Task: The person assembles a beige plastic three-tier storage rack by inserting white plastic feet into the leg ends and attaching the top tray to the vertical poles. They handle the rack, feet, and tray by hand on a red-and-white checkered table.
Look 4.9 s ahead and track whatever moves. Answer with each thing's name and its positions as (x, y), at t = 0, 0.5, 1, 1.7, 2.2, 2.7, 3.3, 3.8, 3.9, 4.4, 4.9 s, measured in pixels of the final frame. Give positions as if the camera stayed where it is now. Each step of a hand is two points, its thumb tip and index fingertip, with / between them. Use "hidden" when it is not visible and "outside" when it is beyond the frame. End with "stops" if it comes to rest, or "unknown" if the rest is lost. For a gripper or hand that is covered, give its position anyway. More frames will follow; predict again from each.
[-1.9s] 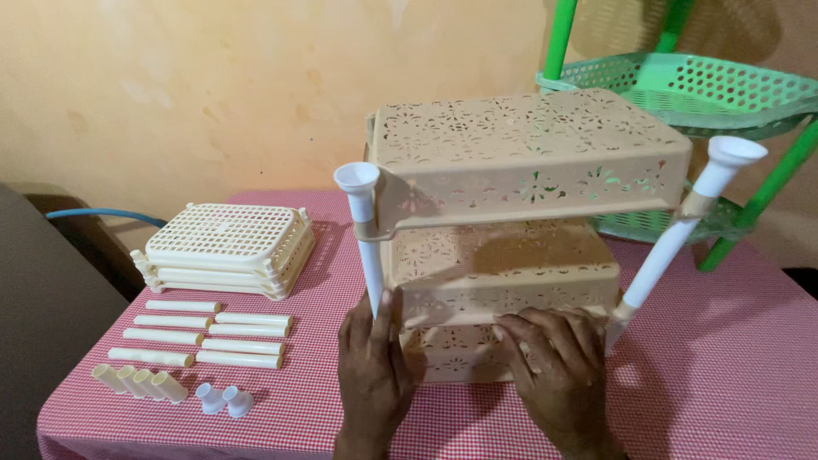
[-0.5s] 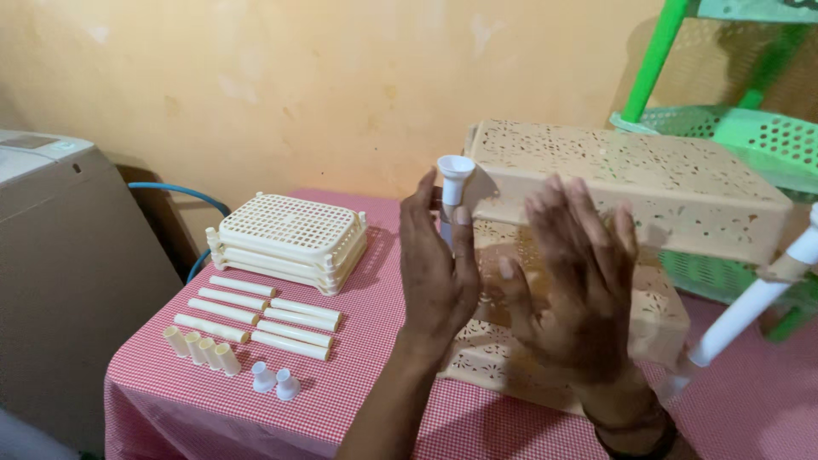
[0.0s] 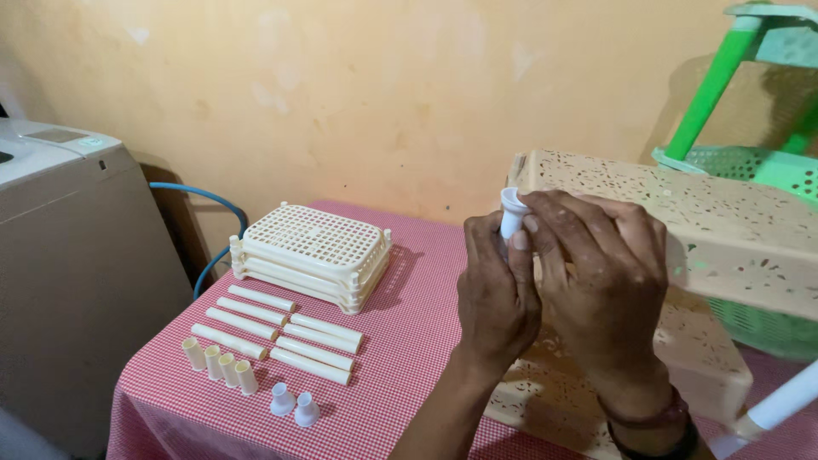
white flared plastic foot: (513, 210) (516, 211) (535, 191) (630, 351) (645, 394) (633, 424) (589, 434) (639, 396) (647, 373) (648, 385) (641, 393)
left hand: (520, 235)/(510, 217) (517, 235)/(513, 212) (525, 231)/(509, 211) (536, 259)/(520, 234) (537, 254)/(516, 232) (579, 393)/(582, 367) (578, 438)/(574, 418) (623, 410)/(619, 380) (630, 386)/(629, 355) (642, 380)/(649, 345) (637, 412)/(647, 353)
right hand: (534, 224)/(533, 197) (535, 220)/(543, 209) (543, 216)/(554, 199) (647, 372)/(661, 370) (661, 422)/(666, 419) (649, 453)/(650, 446) outside/(602, 447) (658, 427)/(672, 387) (656, 404)/(674, 360) (636, 404)/(671, 376) (642, 404)/(658, 387)

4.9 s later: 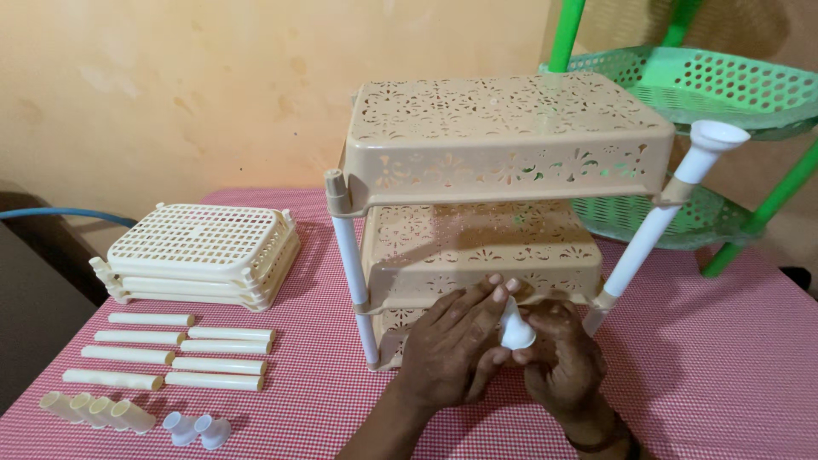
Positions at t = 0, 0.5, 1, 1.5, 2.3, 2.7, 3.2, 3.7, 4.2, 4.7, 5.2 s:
white flared plastic foot: (515, 326) (514, 318) (512, 319) (512, 311) (534, 295) (535, 295) (536, 308) (524, 322) (517, 313) (517, 315) (508, 315)
left hand: (508, 349)/(502, 290) (506, 340)/(502, 286) (511, 342)/(499, 303) (509, 339)/(500, 313) (521, 346)/(538, 321) (525, 346)/(538, 319) (529, 357)/(541, 337) (508, 336)/(496, 302) (494, 326)/(492, 317) (494, 325)/(500, 306) (505, 337)/(493, 293)
right hand: (515, 338)/(528, 317) (525, 334)/(531, 323) (511, 345)/(519, 332) (515, 347)/(534, 318) (534, 336)/(550, 292) (536, 338)/(550, 287) (555, 329)/(564, 301) (539, 334)/(551, 323) (526, 334)/(540, 322) (518, 339)/(546, 325) (512, 350)/(521, 336)

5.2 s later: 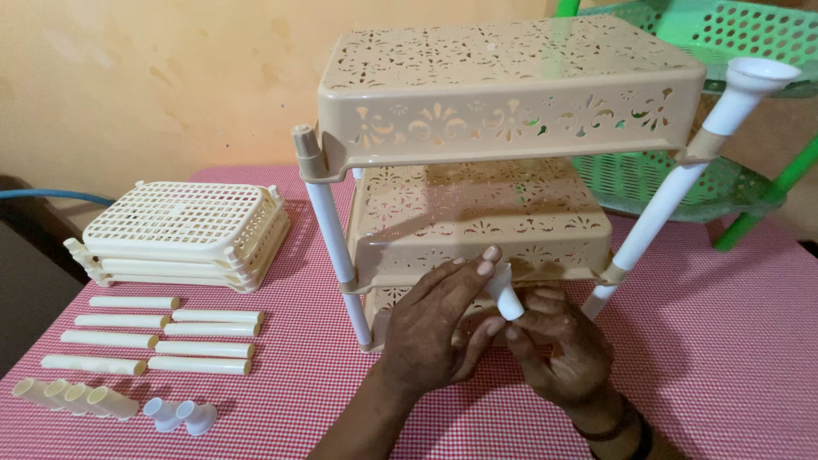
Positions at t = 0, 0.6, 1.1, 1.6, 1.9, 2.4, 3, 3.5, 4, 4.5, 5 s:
white flared plastic foot: (505, 293) (511, 292) (512, 287) (511, 291) (504, 305) (508, 287) (508, 281) (513, 287) (513, 290) (515, 280) (512, 274)
left hand: (502, 317)/(487, 268) (511, 321)/(506, 270) (508, 318)/(505, 271) (503, 331)/(492, 268) (511, 332)/(489, 279) (503, 312)/(501, 298) (504, 317)/(499, 292) (501, 308)/(487, 289) (504, 313)/(503, 297) (508, 315)/(491, 282) (506, 310)/(491, 286)
right hand: (510, 330)/(520, 316) (532, 319)/(547, 299) (519, 313)/(541, 271) (518, 310)/(548, 277) (509, 310)/(529, 288) (526, 310)/(527, 289) (522, 309)/(530, 292) (521, 311)/(545, 290) (522, 313)/(551, 292) (518, 310)/(565, 292) (520, 312)/(562, 291)

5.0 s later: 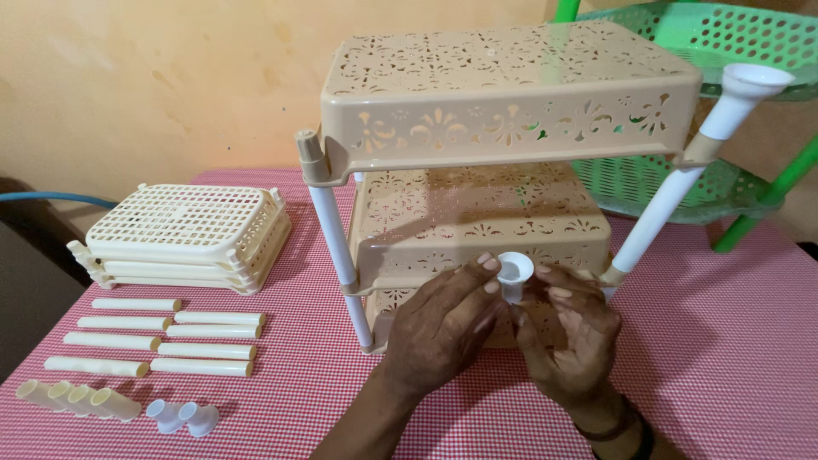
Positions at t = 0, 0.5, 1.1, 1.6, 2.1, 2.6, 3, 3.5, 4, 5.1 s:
white flared plastic foot: (513, 276) (505, 293) (521, 292) (501, 335) (326, 409) (205, 438) (212, 436) (213, 431) (217, 437) (217, 437)
left hand: (506, 312)/(492, 288) (502, 312)/(503, 297) (519, 319)/(486, 308) (501, 378)/(493, 310) (320, 454)/(288, 402) outside/(152, 453) outside/(165, 459) outside/(163, 457) outside/(128, 455) (600, 393)/(599, 314)
right hand: (520, 313)/(562, 293) (518, 311)/(551, 291) (533, 306)/(549, 271) (515, 356)/(522, 310) (322, 437)/(322, 391) outside/(198, 428) (198, 459)/(209, 421) (193, 456)/(205, 416) outside/(177, 410) (612, 362)/(669, 293)

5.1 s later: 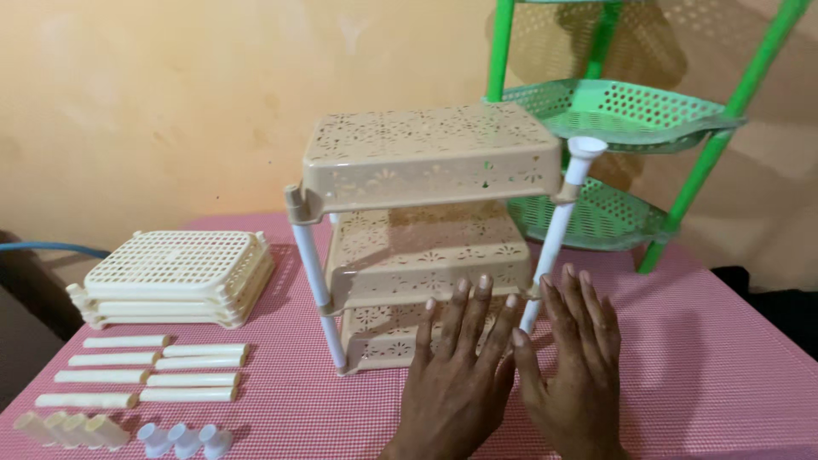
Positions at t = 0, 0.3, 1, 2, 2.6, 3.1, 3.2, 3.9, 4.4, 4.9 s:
white flared plastic foot: (582, 158) (582, 158) (576, 152) (596, 146) (498, 264) (434, 347) (433, 351) (439, 356) (443, 356) (437, 362)
left hand: (516, 361)/(507, 300) (558, 287)/(552, 221) (592, 156)/(567, 121) (600, 159)/(585, 118) (498, 289)/(479, 238) (418, 379)/(414, 335) (419, 381)/(415, 337) (423, 385)/(421, 347) (418, 386)/(424, 351) (427, 389)/(410, 347)
right hand: (520, 335)/(549, 281) (565, 271)/(600, 212) (565, 198)/(589, 153) (589, 169)/(600, 156) (490, 298)/(518, 245) (430, 374)/(442, 332) (430, 377)/(438, 339) (438, 381)/(446, 343) (439, 382)/(450, 341) (441, 381)/(453, 349)

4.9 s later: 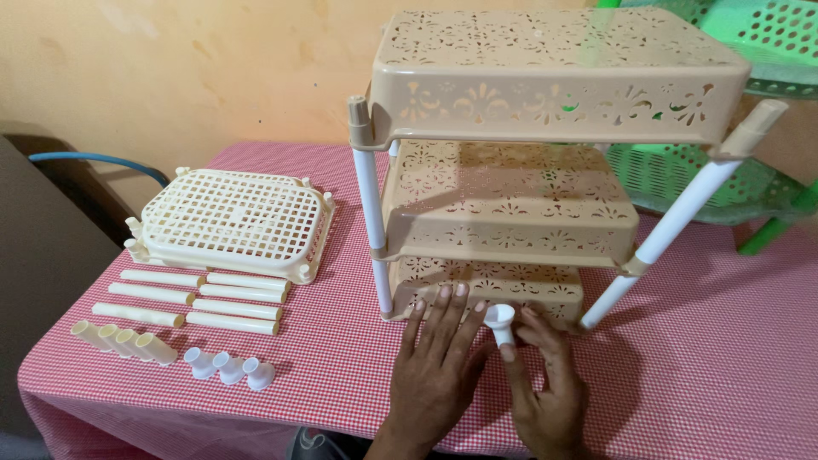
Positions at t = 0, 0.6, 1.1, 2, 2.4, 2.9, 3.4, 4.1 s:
white flared plastic foot: (501, 323) (504, 340) (501, 339) (499, 327) (498, 327) (492, 325) (499, 330) (498, 334)
left hand: (490, 353)/(477, 306) (502, 369)/(490, 349) (503, 370)/(483, 324) (483, 349)/(483, 320) (483, 348)/(484, 317) (488, 356)/(489, 326) (494, 358)/(490, 322) (492, 360)/(501, 333)
right hand: (509, 347)/(526, 314) (517, 345)/(536, 320) (513, 348)/(513, 325) (511, 352)/(512, 330) (502, 358)/(510, 333) (504, 358)/(508, 325) (504, 359)/(505, 324) (510, 357)/(508, 319)

